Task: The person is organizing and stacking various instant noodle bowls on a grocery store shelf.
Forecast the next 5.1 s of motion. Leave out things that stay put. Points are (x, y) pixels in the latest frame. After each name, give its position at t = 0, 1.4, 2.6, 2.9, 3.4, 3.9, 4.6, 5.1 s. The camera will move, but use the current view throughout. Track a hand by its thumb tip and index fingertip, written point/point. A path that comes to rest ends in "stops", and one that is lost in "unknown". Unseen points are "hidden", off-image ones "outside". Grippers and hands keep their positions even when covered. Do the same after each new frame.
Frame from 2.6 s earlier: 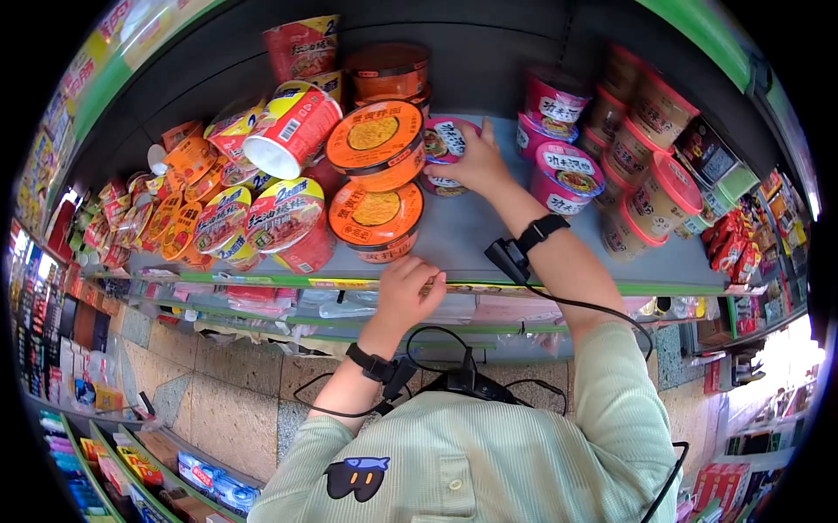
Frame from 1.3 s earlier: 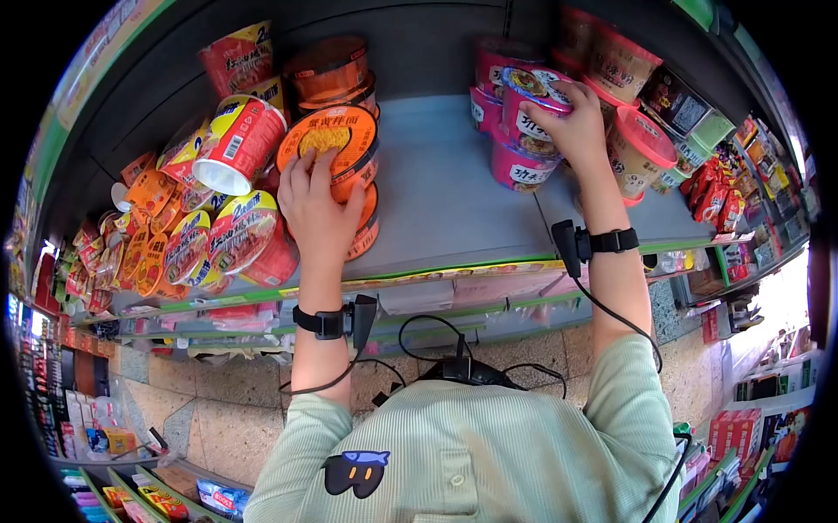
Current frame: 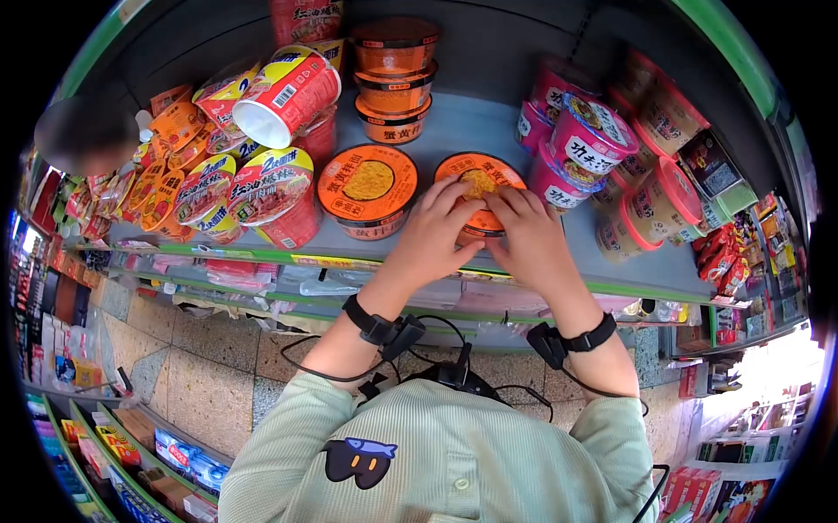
orange noodle bowl with black rim: (479, 194) (466, 127) stops
orange noodle bowl with black rim: (368, 191) (355, 188) (474, 87) (475, 89) (480, 95) stops
orange noodle bowl with black rim: (394, 46) (394, 46) (394, 46) (394, 46) (394, 46) (396, 46) (399, 67) (395, 73)
stack of two orange noodle bowls: (394, 105) (394, 105) (394, 105) (394, 105) (394, 105) (389, 106) (390, 136) (375, 139)
left hand: (476, 239)/(480, 205) (364, 249)/(359, 245) (367, 254)/(367, 245) stops
right hand: (496, 241)/(491, 194) (368, 241)/(351, 168) (443, 87)/(481, 78) (441, 82)/(481, 65) (397, 120)/(405, 110) (406, 124)/(400, 119) (408, 167)/(401, 156) (388, 88)/(427, 20)

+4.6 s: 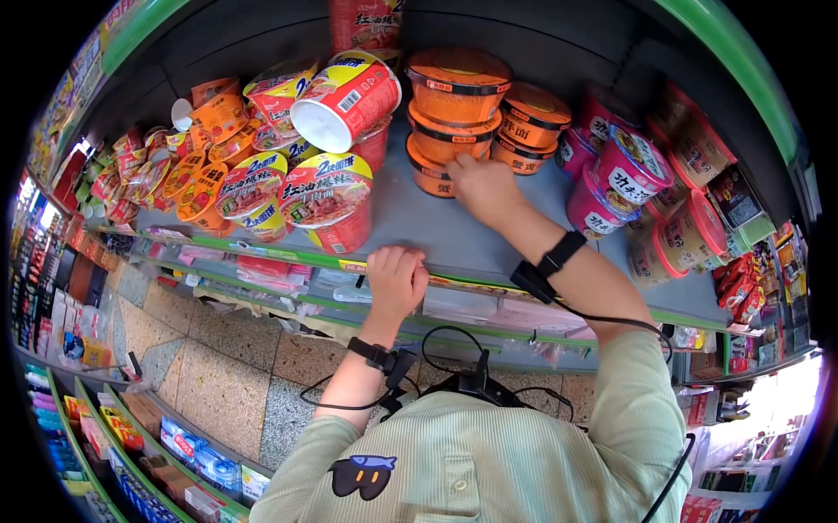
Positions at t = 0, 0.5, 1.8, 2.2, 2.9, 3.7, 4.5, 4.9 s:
orange noodle bowl with black rim: (458, 85) (458, 92) (533, 81) (537, 85) stops
stack of two orange noodle bowls: (449, 153) (459, 159) (459, 159) (459, 159) (488, 160) (545, 180) (544, 182) (541, 172)
left hand: (416, 264)/(420, 256) (418, 264)/(420, 256) (417, 264)/(419, 257) (423, 262)/(420, 244) (448, 163)/(441, 151) (513, 195)/(501, 176) (526, 225)/(499, 196) (535, 235)/(510, 205)
right hand: (462, 184)/(456, 172) (458, 108)/(495, 43) (509, 73)/(526, 55) (506, 72)/(522, 59) (510, 159)/(503, 163) (581, 188)/(567, 186) (642, 308)/(641, 288) (643, 336)/(644, 315)

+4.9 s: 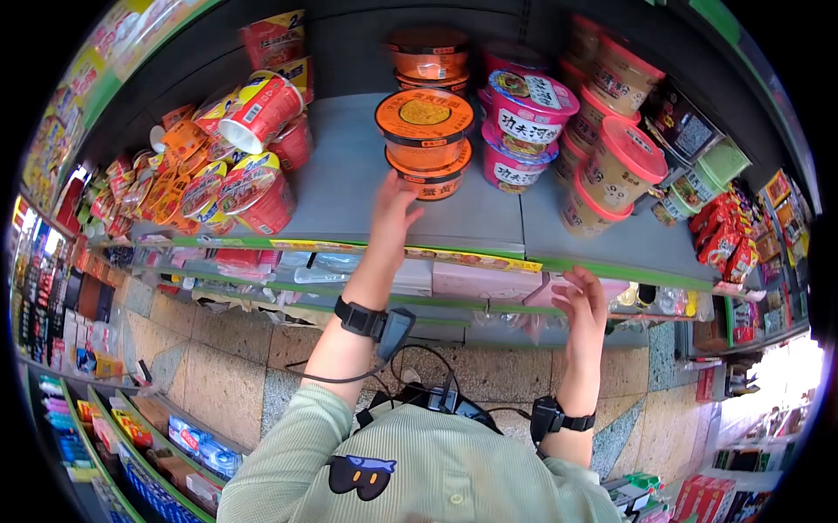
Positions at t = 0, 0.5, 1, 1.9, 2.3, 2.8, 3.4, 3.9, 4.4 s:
red and yellow noodle cup: (262, 111) (262, 111) (262, 111) (262, 111) (257, 113) (257, 119) (314, 140) (325, 117) (327, 106)
left hand: (411, 190)/(400, 169) (333, 255)/(339, 244) (246, 263)/(248, 254) (219, 263)/(220, 256) (220, 263)/(222, 257) (229, 260)/(232, 255) (230, 256)/(229, 246) (240, 258)/(241, 242) (242, 265)/(241, 246)
right hand: (571, 288)/(574, 266) (532, 285)/(535, 262) (341, 246)/(353, 211) (259, 126)/(311, 70) (252, 133)/(280, 63) (284, 151)/(262, 77) (343, 168)/(310, 135) (342, 141)/(334, 128) (352, 132)/(344, 114)

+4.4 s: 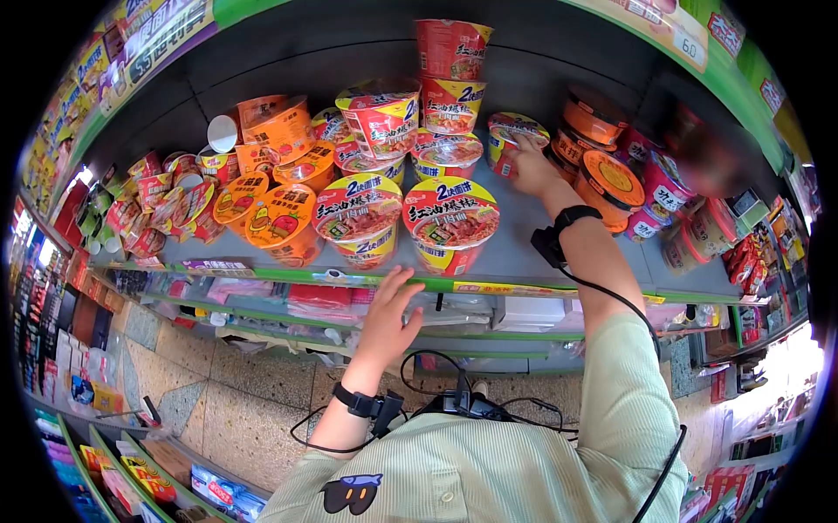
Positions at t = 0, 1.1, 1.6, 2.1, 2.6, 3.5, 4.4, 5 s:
red and yellow noodle cup: (515, 144) (486, 137) stops
red and yellow noodle cup: (450, 224) (449, 221) (453, 219) (538, 146) (522, 101) (499, 100) stops
left hand: (418, 310)/(419, 287) (418, 307)/(420, 290) (443, 284)/(411, 228) (506, 246)/(492, 182) (468, 288)/(472, 253) (442, 301)/(443, 271) (438, 301)/(438, 273) (433, 303)/(437, 275)
right hand: (516, 173)/(503, 152) (459, 260)/(457, 209) (456, 258)/(471, 195) (540, 172)/(568, 142) (505, 85)/(537, 71) (442, 44)/(484, 17) (439, 43)/(489, 27) (431, 47)/(460, 23)

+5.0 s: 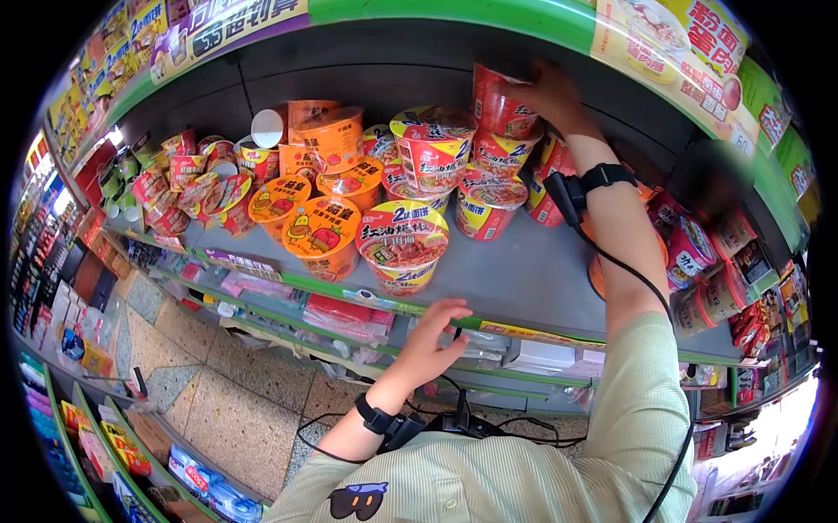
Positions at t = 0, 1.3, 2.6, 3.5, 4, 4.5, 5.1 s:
red and yellow noodle cup: (507, 102) (563, 248) (566, 235) stops
red and yellow noodle cup: (433, 149) (433, 149) (424, 150) (571, 157) (599, 114) (584, 119) (586, 118)
left hand: (463, 340)/(471, 314) (478, 332)/(486, 312) (472, 336)/(481, 314) (474, 334)/(482, 314) (472, 334)/(481, 315) (471, 336)/(481, 315) (479, 333)/(485, 311)
right hand: (499, 88)/(526, 67) (549, 257)/(569, 233) (406, 149)/(440, 108) (577, 153)/(597, 139) (595, 96)/(620, 87) (581, 102)/(610, 89) (591, 134)/(601, 134)

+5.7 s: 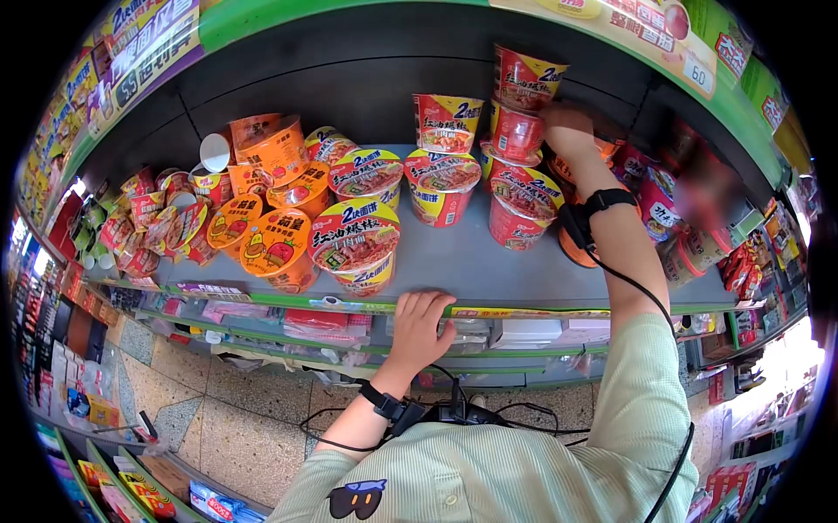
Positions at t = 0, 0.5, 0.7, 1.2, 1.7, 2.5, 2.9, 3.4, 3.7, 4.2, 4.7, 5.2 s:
red and yellow noodle cup: (446, 123) (446, 123) (446, 123) (446, 123) (446, 123) (446, 123) (446, 123) (442, 113) (442, 115) (435, 122) (440, 145) (438, 147)
right hand: (548, 121)/(545, 118) (529, 120)/(535, 117) (545, 81)/(565, 62) (508, 71)/(540, 51) (521, 68)/(557, 58) (529, 64)/(546, 57) (475, 99)/(482, 76) (431, 138)/(445, 108) (437, 136)/(443, 120) (446, 122)/(449, 120) (463, 140)/(457, 128) (436, 158)/(455, 110)

